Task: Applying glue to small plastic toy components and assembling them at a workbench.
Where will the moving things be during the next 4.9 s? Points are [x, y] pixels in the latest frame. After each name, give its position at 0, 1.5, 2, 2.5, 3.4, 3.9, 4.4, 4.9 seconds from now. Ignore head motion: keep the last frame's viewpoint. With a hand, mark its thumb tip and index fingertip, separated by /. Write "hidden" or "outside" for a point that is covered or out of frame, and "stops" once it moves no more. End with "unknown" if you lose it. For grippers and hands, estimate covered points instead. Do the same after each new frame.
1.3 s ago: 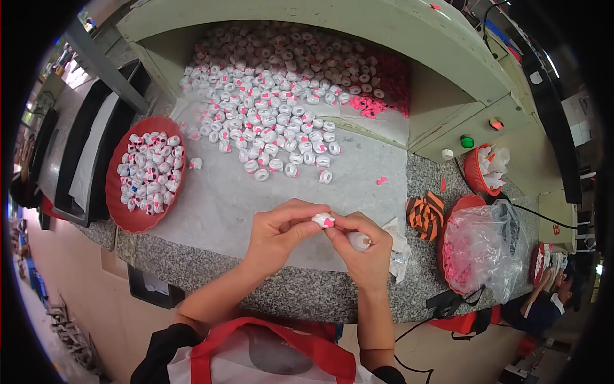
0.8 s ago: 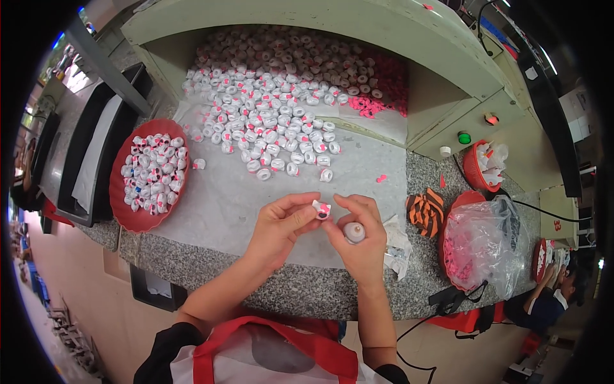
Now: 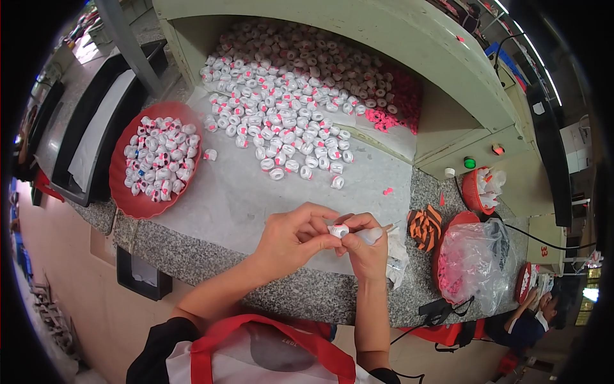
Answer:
glue squeeze bottle: [370, 235] [387, 232] [387, 263] [372, 270] [369, 273] [372, 271] [376, 273] [383, 262]
white toy head with pink bow: hidden [333, 213] [322, 196] [331, 211] stops
left hand: [333, 240]/[331, 225] [319, 214]/[330, 196] [315, 203]/[320, 180] [326, 225]/[332, 199] [324, 227]/[331, 201] stops
right hand: [344, 233]/[345, 220] [388, 230]/[392, 215] [382, 268]/[395, 248] [359, 268]/[374, 253] [354, 264]/[370, 254] [358, 266]/[372, 255] [363, 268]/[375, 256] [374, 257]/[381, 246]

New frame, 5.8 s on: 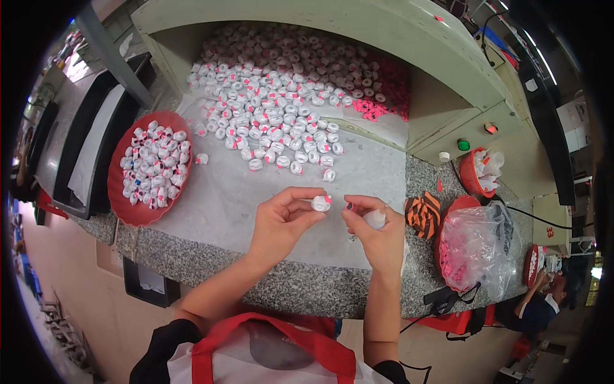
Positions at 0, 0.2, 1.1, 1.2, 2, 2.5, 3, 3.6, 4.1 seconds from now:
glue squeeze bottle: [375, 220] [363, 227] [357, 228] [351, 229] [357, 222] [404, 214] [393, 231] [416, 217] [449, 174]
white toy head with pink bow: [321, 203] [320, 204] [320, 208] [318, 205] [322, 212] [189, 133] hidden hidden hidden
small pink plastic piece: [348, 205] [319, 214] [326, 210] [321, 210] hidden hidden hidden hidden hidden
left hand: [317, 215]/[318, 191] [317, 217]/[319, 193] [316, 215]/[320, 193] [311, 209]/[312, 186] [315, 221]/[316, 205] [189, 132]/[192, 111] [412, 82]/[413, 75] [392, 188]/[390, 178] [327, 159]/[336, 152]
right hand: [346, 216]/[346, 206] [327, 221]/[332, 213] [326, 223]/[331, 208] [325, 220]/[333, 202] [325, 216]/[330, 207] [381, 203]/[384, 203] [376, 216]/[381, 218] [403, 203]/[404, 206] [440, 155]/[440, 158]

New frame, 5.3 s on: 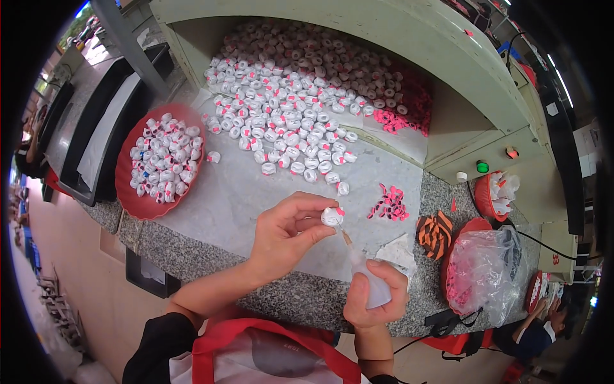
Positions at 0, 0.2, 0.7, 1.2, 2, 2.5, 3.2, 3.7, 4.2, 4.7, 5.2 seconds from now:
glue squeeze bottle: [370, 283] [370, 283] [369, 284] [372, 286] [372, 288] [399, 232] [375, 249] [369, 247] stops
white toy head with pink bow: [333, 216] [333, 217] [330, 216] [330, 217] [330, 218] [330, 213] [337, 221] [335, 226] [338, 228] [336, 227] [339, 232]
right hand: [355, 272]/[376, 261] [354, 271]/[374, 260] [354, 272]/[372, 261] [357, 274]/[376, 263] [359, 275]/[375, 266] [389, 228]/[392, 221] [348, 236]/[352, 230] [341, 235]/[349, 226] [340, 240]/[348, 226] [341, 236]/[347, 227] [338, 243]/[348, 226]

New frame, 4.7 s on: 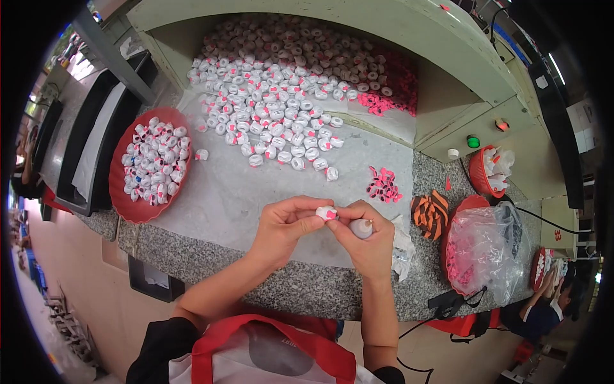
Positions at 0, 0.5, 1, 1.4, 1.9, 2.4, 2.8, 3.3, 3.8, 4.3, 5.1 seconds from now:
glue squeeze bottle: [362, 228] [361, 232] [361, 228] [358, 222] [364, 216] [357, 219] [385, 209] [381, 258] [367, 264] [363, 266] [370, 266]
white toy head with pink bow: [201, 155] [201, 155] [201, 155] [201, 155] [201, 155] [242, 166] [295, 182] [319, 199] [321, 203] stops
left hand: [320, 220]/[325, 202] [319, 222]/[320, 199] [320, 235]/[317, 218] [320, 224]/[321, 209] [318, 215]/[321, 202] [220, 162]/[217, 160] [288, 177]/[303, 168] [318, 213]/[321, 181] [320, 217]/[321, 185] stops
right hand: [331, 222]/[336, 212] [329, 229]/[337, 211] [330, 229]/[336, 217] [329, 223]/[333, 208] [338, 210]/[343, 208] [339, 218]/[348, 200] [381, 215]/[391, 195] [373, 259]/[390, 239] [351, 258]/[369, 244] [350, 258]/[367, 245] [355, 259]/[372, 245]

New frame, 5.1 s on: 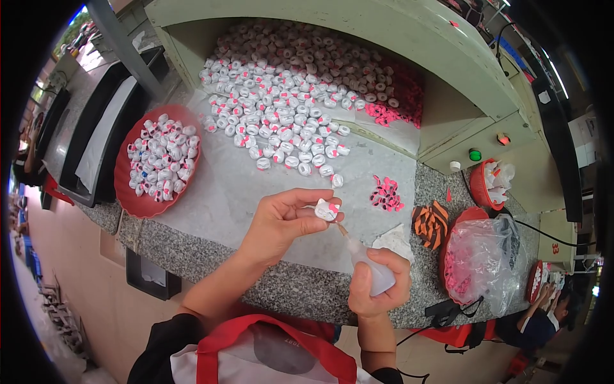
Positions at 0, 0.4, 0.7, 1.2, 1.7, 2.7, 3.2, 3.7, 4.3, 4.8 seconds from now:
glue squeeze bottle: [372, 270] [371, 273] [404, 242] [383, 204] [377, 236] [369, 231] [374, 237] [361, 222] [333, 207] [355, 207]
white toy head with pink bow: [326, 209] [324, 207] [320, 202] [324, 199] [335, 214] [334, 212] [338, 228] [323, 214] [286, 180] hidden
small pink plastic piece: hidden hidden hidden [370, 193] [338, 223] [340, 216] [336, 222] hidden hidden hidden
left hand: [322, 224]/[328, 192] [320, 223]/[326, 191] [319, 217]/[324, 188] [324, 214]/[327, 188] [329, 226]/[339, 200] [329, 216]/[334, 201] [330, 237]/[332, 216] [323, 217]/[320, 209] [271, 174]/[273, 163] [324, 363]/[343, 351]
right hand: [358, 262]/[375, 249] [357, 264]/[373, 251] [392, 242]/[397, 233] [372, 200]/[381, 196] [346, 227]/[353, 222] [342, 224]/[348, 214] [341, 235]/[347, 222] [337, 217]/[339, 210] [315, 199]/[316, 199] [346, 197]/[343, 197]

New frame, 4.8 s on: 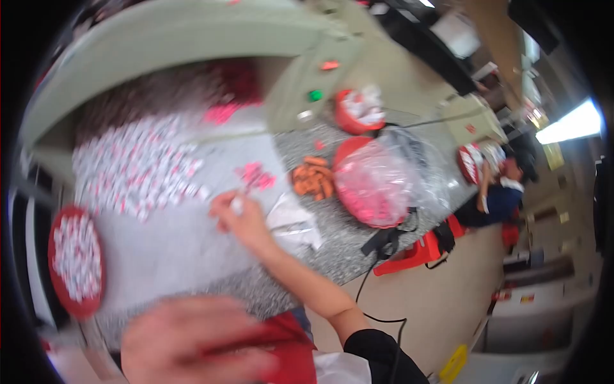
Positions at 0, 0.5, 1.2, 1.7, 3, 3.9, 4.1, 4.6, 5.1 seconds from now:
glue squeeze bottle: [237, 204] [262, 204] [294, 180] [271, 214] [259, 249] [256, 252] [259, 251] [260, 250] [293, 201]
white toy head with pink bow: [202, 193] [202, 193] [195, 203] [188, 212] [196, 220] stops
left hand: [220, 351]/[227, 335] outside/[324, 382] [213, 197]/[212, 181] [180, 217]/[193, 195] [202, 233]/[192, 208] [199, 235]/[191, 210] [200, 235]/[192, 210] [199, 237]/[192, 211] [204, 235]/[198, 210]
right hand: [223, 201]/[223, 202] [232, 203]/[231, 201] [279, 182]/[294, 159] [261, 216]/[266, 192] [245, 250]/[251, 232] [241, 251]/[245, 236] [243, 251]/[248, 235] [244, 249]/[250, 234] [285, 206]/[284, 198]

